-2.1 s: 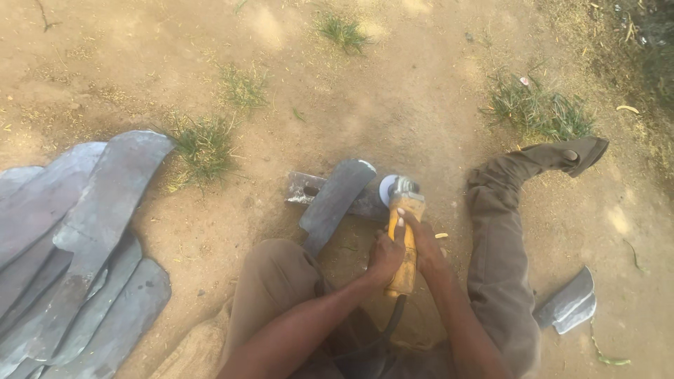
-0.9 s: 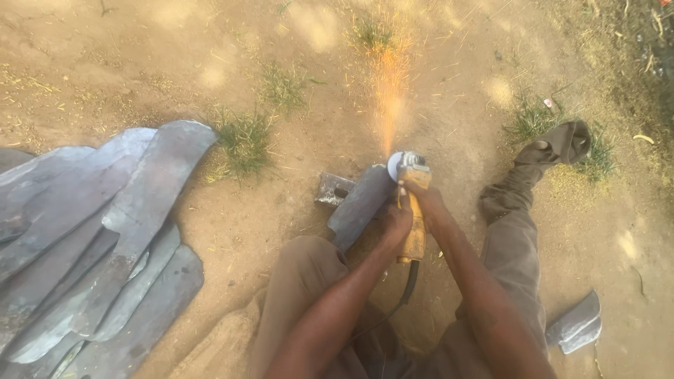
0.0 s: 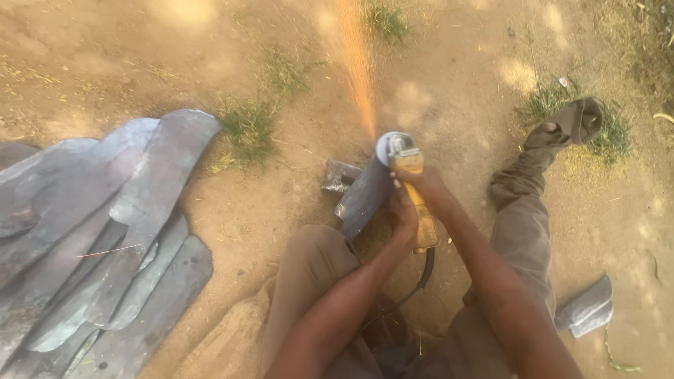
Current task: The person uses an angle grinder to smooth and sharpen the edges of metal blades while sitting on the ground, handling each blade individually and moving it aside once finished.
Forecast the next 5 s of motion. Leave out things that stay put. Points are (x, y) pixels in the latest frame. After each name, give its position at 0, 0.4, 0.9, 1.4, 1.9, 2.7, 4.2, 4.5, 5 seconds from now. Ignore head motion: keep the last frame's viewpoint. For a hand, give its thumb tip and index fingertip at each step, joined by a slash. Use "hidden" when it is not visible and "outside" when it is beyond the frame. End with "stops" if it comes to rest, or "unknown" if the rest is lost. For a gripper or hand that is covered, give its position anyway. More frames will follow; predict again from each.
yellow angle grinder: (414, 189) (410, 198) (402, 202) (399, 206) (389, 213) (388, 212) (403, 198) (403, 195) (406, 189)
left hand: (395, 180)/(401, 183) (392, 194)/(397, 188) (386, 200)/(398, 196) (385, 209)/(394, 206) (385, 216)/(390, 212) (386, 224)/(388, 221) (396, 210)/(385, 203) (397, 206)/(390, 201) (397, 196)/(393, 193)
right hand: (393, 176)/(394, 174) (388, 187)/(391, 180) (379, 196)/(385, 186) (376, 205)/(381, 195) (370, 213)/(376, 197) (368, 218)/(373, 201) (382, 195)/(388, 187) (381, 191)/(388, 181) (387, 179)/(393, 174)

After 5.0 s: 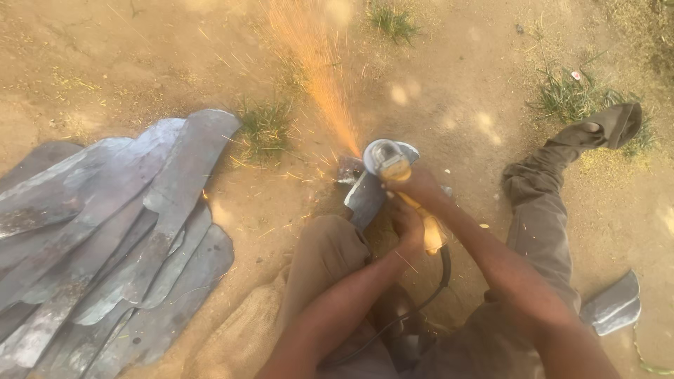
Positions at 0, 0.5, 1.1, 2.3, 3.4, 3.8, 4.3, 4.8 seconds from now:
yellow angle grinder: (409, 196) (417, 192) (420, 188) (427, 187) (430, 187) (430, 190) (436, 196) (438, 196)
left hand: (401, 204)/(397, 202) (404, 193)/(401, 189) (403, 186)/(407, 195) (419, 173)/(420, 198) (424, 175)/(424, 198) (425, 179)/(423, 201) (433, 184)/(429, 206) (436, 184)/(428, 203)
right hand: (387, 186)/(394, 182) (395, 180)/(397, 178) (400, 173)/(400, 170) (410, 166)/(409, 162) (414, 166)/(415, 168) (418, 168)/(418, 173) (422, 173)/(420, 176) (426, 172)/(421, 172)

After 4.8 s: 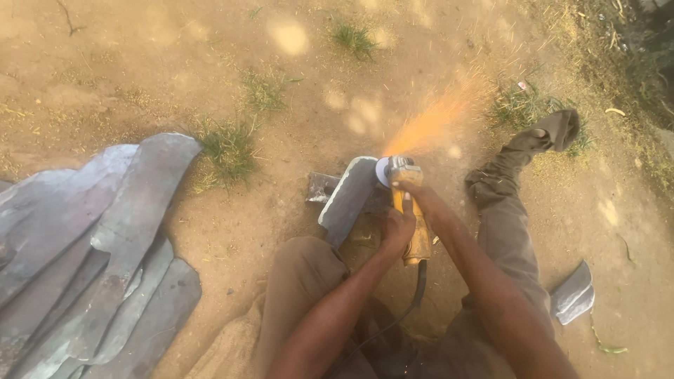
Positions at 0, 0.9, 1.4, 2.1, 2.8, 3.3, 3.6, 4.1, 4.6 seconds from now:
yellow angle grinder: (411, 207) (451, 265) (486, 273) (476, 273) (445, 270) (419, 257) (415, 261) (421, 252) (416, 261)
gray metal blade: (349, 197) (342, 195) (332, 200) (359, 200) (369, 218) (369, 225) stops
left hand: (408, 196)/(401, 214) (355, 221)/(343, 220) (302, 227)/(294, 226) (319, 218)/(311, 214) (307, 233)/(298, 225) (308, 233)/(308, 228) (310, 237)/(309, 229) stops
right hand: (398, 184)/(393, 185) (462, 244)/(453, 236) (510, 260)/(483, 245) (495, 255)/(478, 247) (445, 250)/(437, 248) (415, 243)/(413, 240) (411, 244)/(408, 242) (416, 234)/(412, 235) (410, 244)/(407, 243)

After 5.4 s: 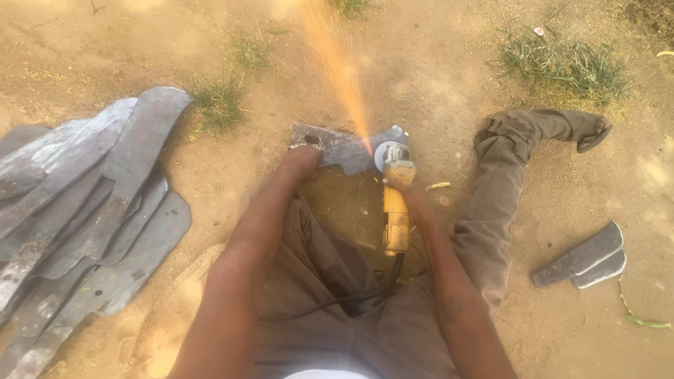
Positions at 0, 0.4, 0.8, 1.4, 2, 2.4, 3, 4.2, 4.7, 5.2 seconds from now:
right hand: (388, 181)/(393, 172) (384, 179)/(389, 174) (382, 181)/(386, 176) (373, 185)/(375, 179) (375, 185)/(378, 180) (377, 185)/(380, 179) (374, 185)/(376, 184) (387, 180)/(390, 177) (375, 187)/(376, 186) (384, 180)/(384, 179)

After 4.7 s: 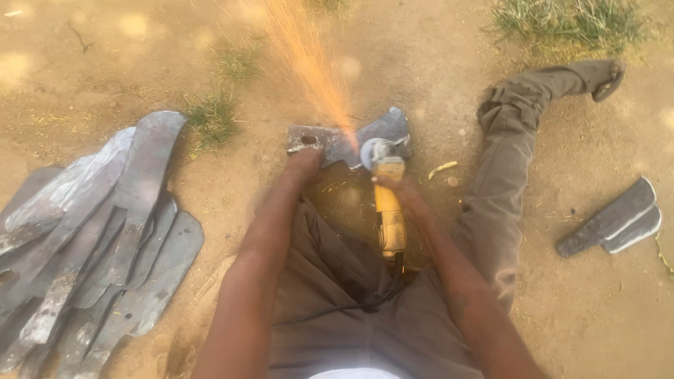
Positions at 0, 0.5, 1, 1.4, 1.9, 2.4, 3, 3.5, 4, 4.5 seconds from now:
yellow angle grinder: (389, 196) (395, 191) (413, 179) (388, 199) (384, 198) (383, 199) (402, 190) (405, 188) (440, 174) (436, 198)
gray metal blade: (356, 144) (358, 143) (359, 144) (359, 142) (358, 142) (359, 141) (361, 146) (363, 145) (364, 143) (338, 155)
left hand: (316, 176)/(317, 165) (320, 174)/(316, 161) (316, 172)/(314, 165) (314, 171)/(317, 163) (318, 175)/(319, 166) (317, 173)/(320, 167) (318, 176)/(319, 166) (321, 177)/(320, 165) (331, 174)/(324, 172) (365, 194)/(356, 197)
right hand: (377, 180)/(378, 179) (385, 172)/(385, 171) (405, 160)/(405, 161) (375, 181)/(377, 177) (372, 182)/(375, 178) (371, 183)/(375, 179) (392, 172)/(394, 172) (395, 168)/(399, 164) (439, 156)/(439, 151) (434, 174)/(431, 170)

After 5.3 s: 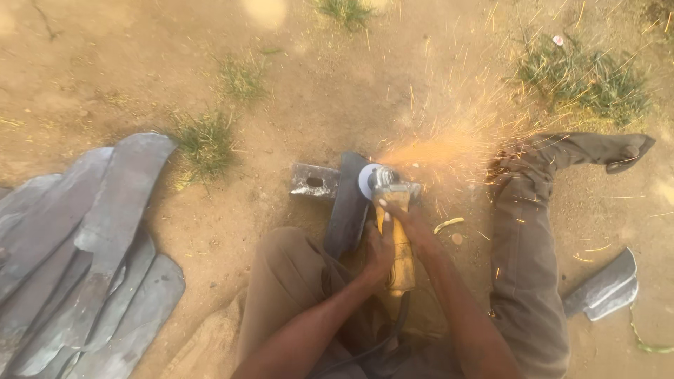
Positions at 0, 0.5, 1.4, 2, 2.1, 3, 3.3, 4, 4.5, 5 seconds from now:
yellow angle grinder: (395, 230) (394, 230) (390, 216) (391, 217) (385, 211) (383, 209) (384, 213) (392, 210) stops
left hand: (388, 220)/(385, 226) (388, 220)/(383, 225) (379, 201)/(380, 202) (382, 201)/(386, 207) (372, 201)/(376, 201) (366, 195)/(377, 192) (368, 199)/(379, 196) (379, 193)/(376, 201) (380, 191)/(372, 198) (386, 192)/(376, 201)
right hand: (386, 206)/(385, 214) (386, 209)/(384, 208) (374, 192)/(374, 194) (371, 191)/(372, 196) (365, 188)/(369, 193) (360, 188)/(367, 195) (358, 188)/(365, 189) (372, 181)/(374, 177) (378, 182)/(377, 190) (381, 179)/(378, 187)

